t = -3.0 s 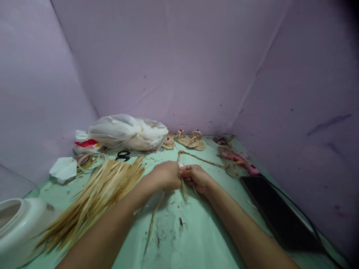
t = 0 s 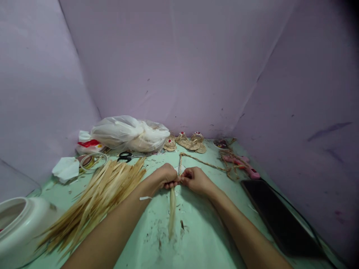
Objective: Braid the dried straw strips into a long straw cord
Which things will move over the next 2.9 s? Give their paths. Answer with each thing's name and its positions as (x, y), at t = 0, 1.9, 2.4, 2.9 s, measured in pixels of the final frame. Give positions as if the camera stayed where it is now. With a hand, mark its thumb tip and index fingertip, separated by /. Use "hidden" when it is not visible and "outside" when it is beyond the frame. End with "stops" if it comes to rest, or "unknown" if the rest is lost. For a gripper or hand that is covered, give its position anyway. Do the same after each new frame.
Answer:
single dried straw strip: hidden (117, 184) (117, 173) (196, 169)
right hand: (181, 180)/(181, 182) (119, 171)/(121, 173) (121, 153)/(120, 156) (178, 153)/(181, 154)

